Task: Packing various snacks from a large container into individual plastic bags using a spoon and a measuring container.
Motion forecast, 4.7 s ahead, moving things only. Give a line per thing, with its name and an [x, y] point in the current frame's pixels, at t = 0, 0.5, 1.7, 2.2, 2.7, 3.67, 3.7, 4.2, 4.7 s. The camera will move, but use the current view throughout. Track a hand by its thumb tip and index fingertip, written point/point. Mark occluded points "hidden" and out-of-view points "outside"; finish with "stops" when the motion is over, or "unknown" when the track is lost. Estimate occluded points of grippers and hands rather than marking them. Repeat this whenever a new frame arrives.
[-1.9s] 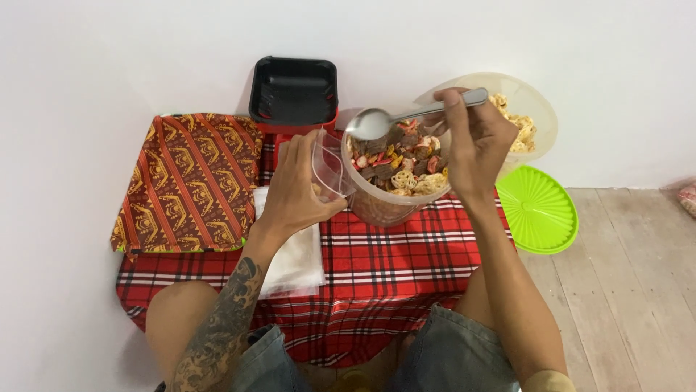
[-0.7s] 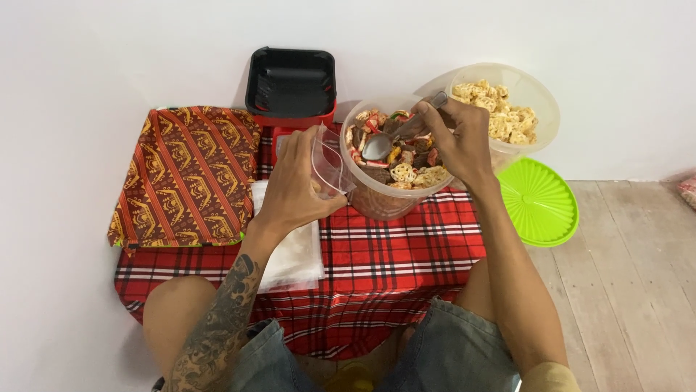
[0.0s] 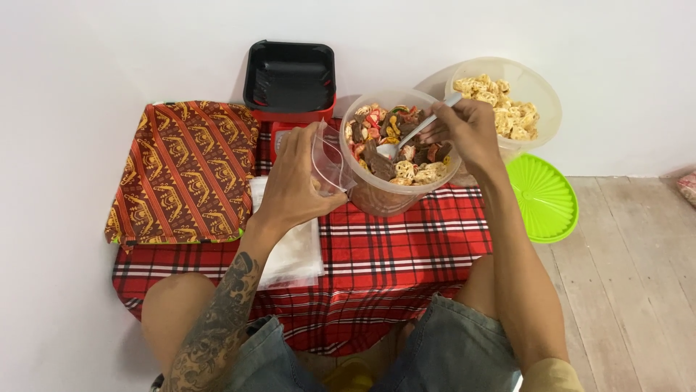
metal spoon: [415, 131] [413, 122] [346, 153] [430, 126] [416, 132] [416, 129] [417, 128] [414, 115] [348, 147]
left hand: [338, 198]/[323, 126] [339, 200]/[324, 127] [348, 192]/[326, 119] [350, 190]/[322, 124] [344, 196]/[326, 126] stops
right hand: [435, 104]/[426, 114] [442, 96]/[432, 104] [347, 150]/[343, 154] [454, 90]/[446, 105] [439, 104]/[428, 115] [438, 102]/[430, 113] [440, 101]/[431, 112] [439, 87]/[427, 96] [352, 128]/[351, 142]

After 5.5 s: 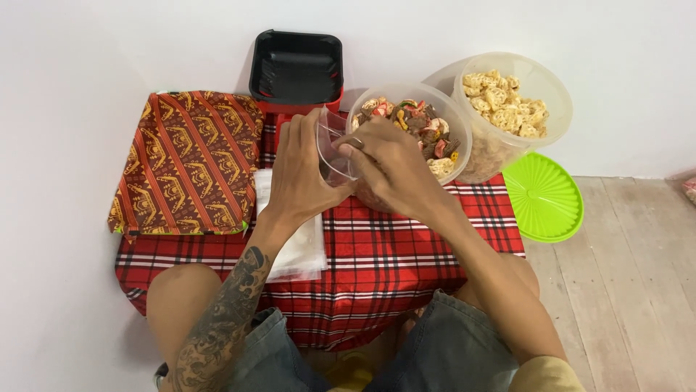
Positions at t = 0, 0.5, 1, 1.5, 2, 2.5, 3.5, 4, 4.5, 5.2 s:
metal spoon: [344, 150] [347, 142] [350, 143] [435, 108] [439, 112] [417, 123] [418, 120] [420, 123] [418, 122] [430, 108]
right hand: [342, 150]/[336, 152] [354, 139]/[352, 147] [351, 137]/[347, 145] [469, 74]/[451, 84] [446, 85]/[435, 97] [427, 99]/[416, 112] [439, 101]/[429, 113] [438, 101]/[427, 110] [441, 99]/[430, 107] [464, 82]/[447, 94]

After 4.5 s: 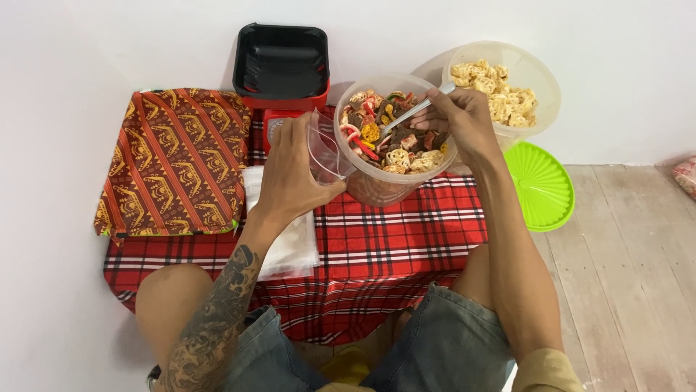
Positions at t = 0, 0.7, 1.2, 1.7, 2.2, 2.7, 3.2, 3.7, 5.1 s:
metal spoon: [407, 114] [418, 100] [350, 134] [342, 134] [339, 143] [337, 142] [400, 85] [407, 97] [394, 110]
right hand: [429, 90]/[418, 99] [450, 72]/[435, 85] [363, 115]/[356, 121] [348, 122]/[345, 137] [337, 141]/[333, 144] [337, 138]/[332, 137] [446, 69]/[425, 67] [434, 75]/[421, 82] [420, 89]/[406, 97]

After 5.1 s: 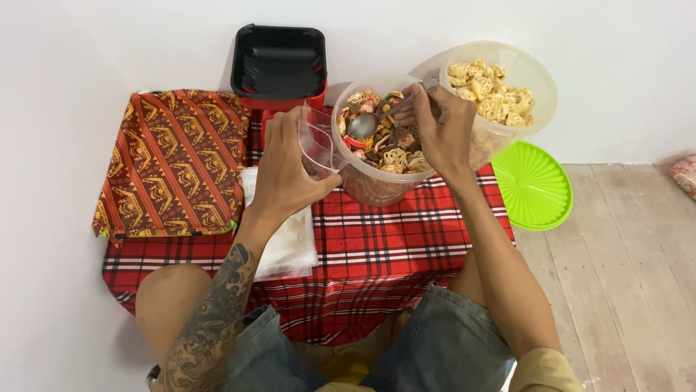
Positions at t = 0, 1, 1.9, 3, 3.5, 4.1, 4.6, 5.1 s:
metal spoon: [390, 110] [418, 94] [336, 145] [338, 140] [404, 91] [393, 115] [399, 109] [448, 107]
right hand: [416, 89]/[402, 97] [452, 65]/[435, 79] [341, 138]/[337, 140] [347, 135]/[336, 135] [449, 72]/[424, 78] [417, 90]/[404, 100] [425, 82]/[411, 91] [475, 67]/[460, 85]

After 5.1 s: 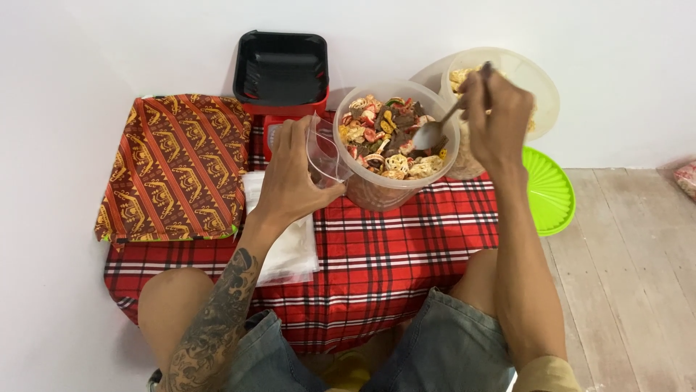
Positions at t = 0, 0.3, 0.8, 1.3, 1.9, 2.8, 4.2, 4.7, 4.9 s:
metal spoon: [449, 112] [421, 114] [433, 118] [440, 121] [440, 121] [396, 114] [343, 141] [341, 144] [350, 132]
right hand: [476, 73]/[461, 90] [437, 87]/[427, 103] [455, 84]/[442, 103] [457, 81]/[451, 104] [458, 80]/[448, 106] [421, 92]/[405, 102] [353, 125]/[347, 138] [347, 134]/[346, 145] [364, 124]/[354, 132]

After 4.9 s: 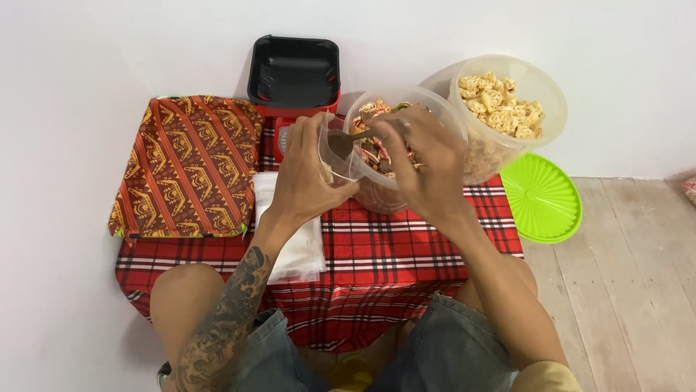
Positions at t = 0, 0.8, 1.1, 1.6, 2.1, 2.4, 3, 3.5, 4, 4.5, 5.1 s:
metal spoon: [364, 134] [350, 148] [419, 104] [399, 113] [403, 113] [394, 120] [427, 105] [359, 142] [361, 147] [349, 157] [350, 155]
left hand: [356, 183]/[330, 118] [359, 183]/[335, 120] [348, 182]/[324, 117] [342, 184]/[324, 120] [340, 184]/[322, 119] [343, 186]/[325, 120] [342, 186]/[323, 122] [345, 190]/[329, 124] [350, 181]/[328, 119] [359, 183]/[330, 121] [357, 183]/[331, 120]
right hand: [379, 126]/[368, 134] [359, 141]/[352, 142] [469, 84]/[441, 89] [417, 99]/[406, 108] [433, 97]/[418, 105] [419, 99]/[406, 109] [463, 79]/[446, 89] [366, 127]/[366, 148] [371, 132]/[366, 143] [353, 144]/[351, 155] [354, 148]/[348, 152]

